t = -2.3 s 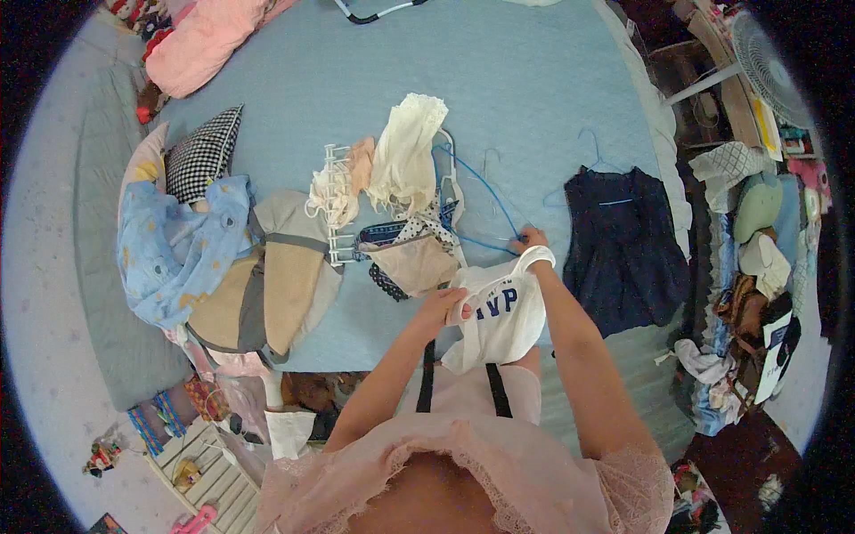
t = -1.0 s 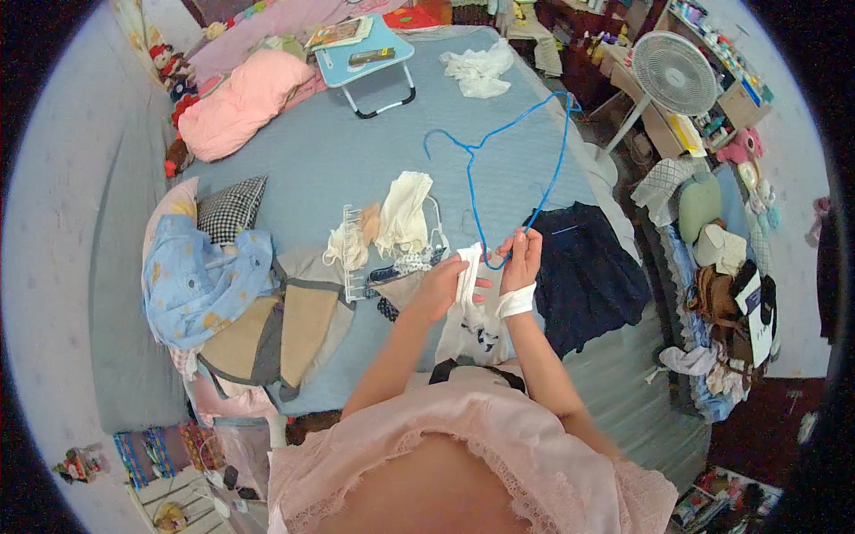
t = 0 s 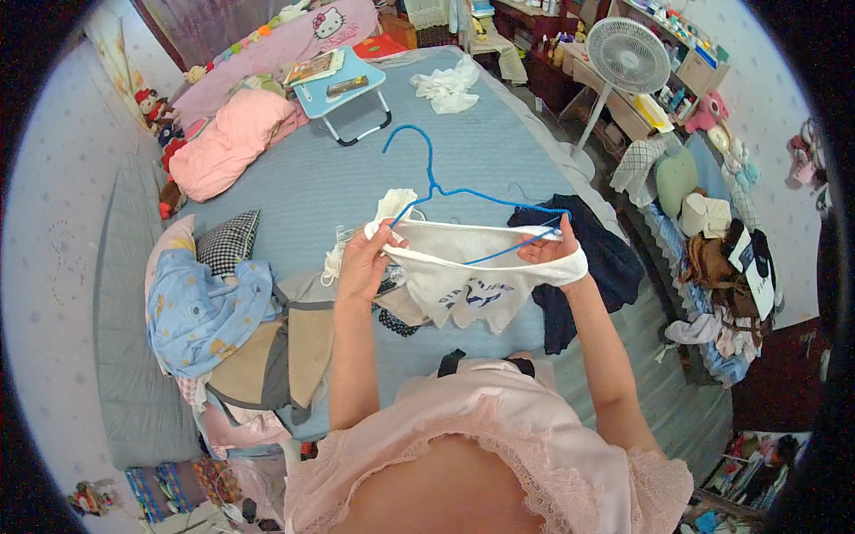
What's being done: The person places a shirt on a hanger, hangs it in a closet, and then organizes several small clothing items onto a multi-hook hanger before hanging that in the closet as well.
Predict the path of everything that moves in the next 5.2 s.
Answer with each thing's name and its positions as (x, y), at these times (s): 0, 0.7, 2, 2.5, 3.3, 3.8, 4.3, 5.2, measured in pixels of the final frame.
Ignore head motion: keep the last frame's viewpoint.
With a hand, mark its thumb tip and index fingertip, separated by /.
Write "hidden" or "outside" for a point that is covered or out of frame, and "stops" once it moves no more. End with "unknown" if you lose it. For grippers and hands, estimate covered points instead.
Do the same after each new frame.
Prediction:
white MVP tank top: (474, 278) (446, 276) (627, 309) (563, 272) (561, 282) stops
blue clothes hanger: (461, 214) (443, 217) (623, 237) (535, 217) (526, 218) stops
white collared shirt: (446, 85) (446, 85) (446, 85) (446, 85) (446, 85) (458, 96) (478, 117) (501, 139)
left hand: (384, 228)/(392, 223) (365, 215)/(381, 213) (586, 281)/(592, 292) (508, 254)/(507, 258) (462, 139)/(458, 131) (464, 141)/(461, 139) (517, 226)/(517, 235) (444, 143)/(450, 143)
right hand: (568, 213)/(523, 233) (540, 231)/(543, 229) (682, 235)/(683, 235) (565, 208)/(568, 209) (492, 168)/(500, 152) (493, 163)/(496, 148) (480, 170)/(484, 168) (514, 182)/(521, 185)

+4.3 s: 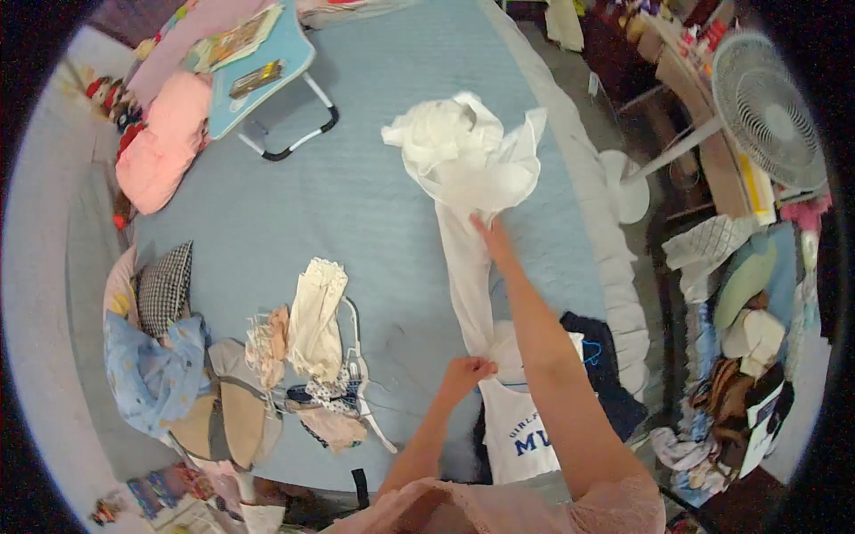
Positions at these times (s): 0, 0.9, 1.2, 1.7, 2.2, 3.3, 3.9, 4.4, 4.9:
white collared shirt: (465, 167) (372, 473) (380, 521) outside outside outside outside outside outside
left hand: (491, 364)/(490, 369) (300, 368)/(332, 336) (311, 443)/(329, 387) (299, 506)/(305, 467) (216, 462)/(211, 424) outside (125, 507)/(127, 487) outside/(235, 533) outside
right hand: (474, 223)/(484, 212) (437, 455)/(469, 424) (440, 481)/(457, 436) outside/(464, 526) unknown

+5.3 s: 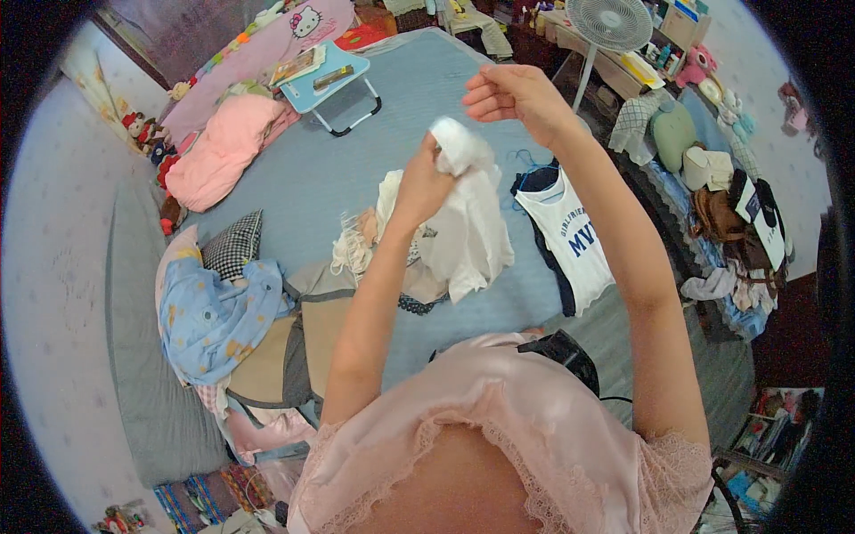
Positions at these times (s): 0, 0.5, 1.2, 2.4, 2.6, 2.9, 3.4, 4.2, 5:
white collared shirt: (465, 214) (469, 201) (469, 207) (427, 245) (400, 255) (375, 293) (428, 262) (433, 226) (416, 225)
thin metal wire hanger: hidden hidden hidden (475, 203) (475, 203) (467, 207) (464, 175) (462, 180) (441, 154)
left hand: (470, 165)/(450, 134) (465, 165)/(460, 157) (451, 172)/(447, 170) (341, 223)/(349, 221) (291, 279)/(306, 262) (310, 290)/(318, 284) (380, 252)/(388, 251) (422, 158)/(430, 168) (376, 133)/(386, 128)
right hand: (484, 66)/(472, 87) (476, 101)/(471, 112) (474, 127)/(470, 135) (500, 189)/(506, 195) (509, 235)/(513, 239) (485, 243)/(490, 237) (486, 214)/(483, 219) (410, 232)/(401, 219) (448, 189)/(447, 185)

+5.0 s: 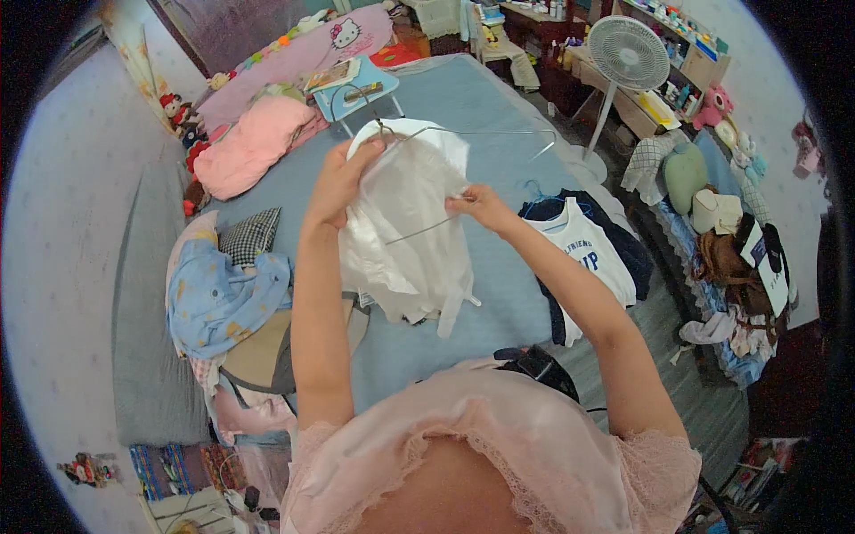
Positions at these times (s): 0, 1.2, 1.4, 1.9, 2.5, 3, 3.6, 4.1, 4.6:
white collared shirt: (407, 227) (412, 228) (426, 226) (439, 220) (431, 221) (413, 236) (428, 225) (421, 227) (458, 222)
thin metal wire hanger: (434, 167) (400, 147) (390, 146) (432, 131) (432, 139) (388, 144) (372, 140) (389, 133) (495, 140)
left hand: (382, 144)/(393, 141) (350, 159)/(344, 141) (372, 147)/(364, 138) (360, 141)/(345, 120) (387, 142)/(376, 120) (348, 137)/(343, 124) (334, 125)/(328, 120) (359, 121)/(352, 113) (437, 126)/(442, 115)
right hand: (448, 204)/(449, 200) (432, 129)/(433, 126) (430, 138)/(433, 131) (464, 101)/(458, 110) (464, 108)/(458, 120) (470, 116)/(462, 120) (502, 123)/(525, 106) (451, 139)/(454, 104) (537, 113)/(535, 107)

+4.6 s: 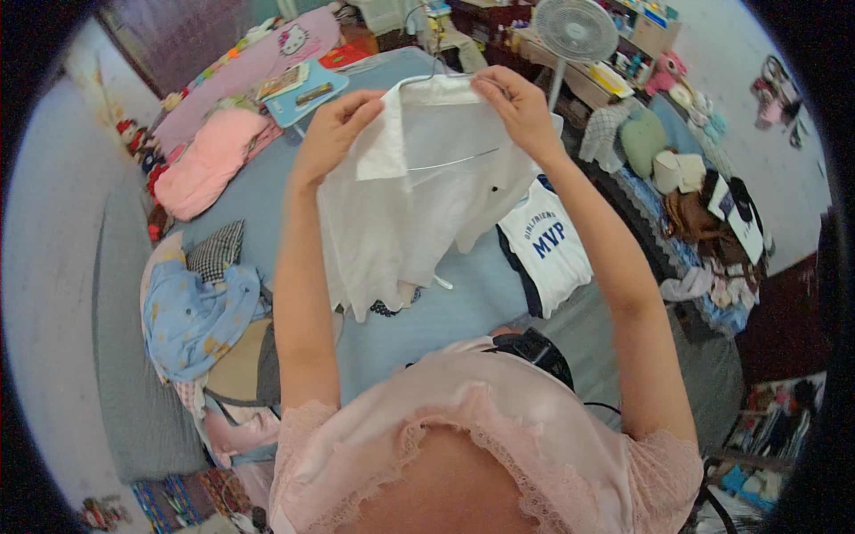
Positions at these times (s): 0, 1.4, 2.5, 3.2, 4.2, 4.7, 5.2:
white MVP tank top: (548, 243) (548, 243) (548, 243) (547, 221) hidden hidden hidden
blue clothes hanger: hidden (489, 178) (489, 178) (515, 168) (700, 266) (779, 403) (778, 453)
white collared shirt: (414, 200) (554, 252) (533, 234) (547, 213) (673, 337) (745, 425) (761, 449)
thin metal wire hanger: (441, 113) (536, 202) (499, 198) (518, 168) hidden hidden hidden
navy sleeveless top on a hanger: (518, 267) (518, 267) (518, 267) (546, 208) (599, 213) (679, 447) (653, 495)
left hand: (383, 108)/(387, 99) (491, 240)/(492, 241) (468, 221)/(461, 205) (511, 156)/(511, 160) (758, 258)/(752, 276) (806, 391)/(799, 404) unknown
right hand: (480, 85)/(478, 81) (531, 176)/(532, 177) (502, 182)/(500, 179) (532, 172)/(532, 168) (709, 295)/(708, 305) (769, 407)/(760, 420) (771, 451)/(763, 456)

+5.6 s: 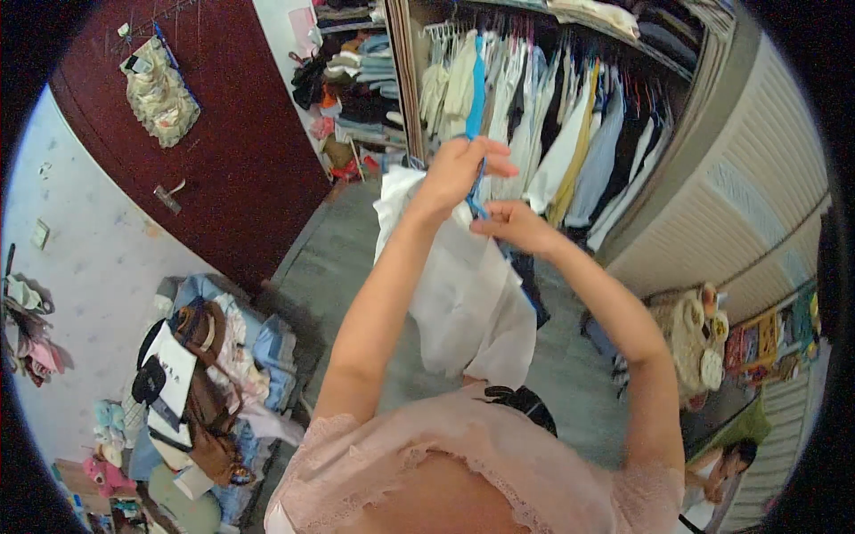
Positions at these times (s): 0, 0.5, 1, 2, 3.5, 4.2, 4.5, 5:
blue clothes hanger: (476, 207) (433, 117) (414, 72) (448, 55) (442, 65) (481, 59) (485, 21) hidden
white collared shirt: (461, 294) (430, 154) (398, 101) (429, 83) (423, 87) (462, 82) (463, 92) (472, 89)
navy sleeveless top on a hanger: (529, 287) (460, 167) (426, 109) (449, 95) (434, 96) (490, 72) (498, 99) hidden
left hand: (488, 145)/(506, 159) (428, 63)/(443, 84) (428, 39)/(434, 55) (469, 23)/(477, 39) (469, 37)/(474, 55) (497, 11)/(503, 9) (477, 4)/outside (486, 6)/(486, 0)
right hand: (473, 228)/(488, 238) (476, 116)/(478, 108) (483, 67)/(474, 61) (505, 74)/(496, 74) (498, 84)/(496, 78) (471, 28)/(474, 40) (469, 21)/(467, 30) (474, 28)/(470, 35)

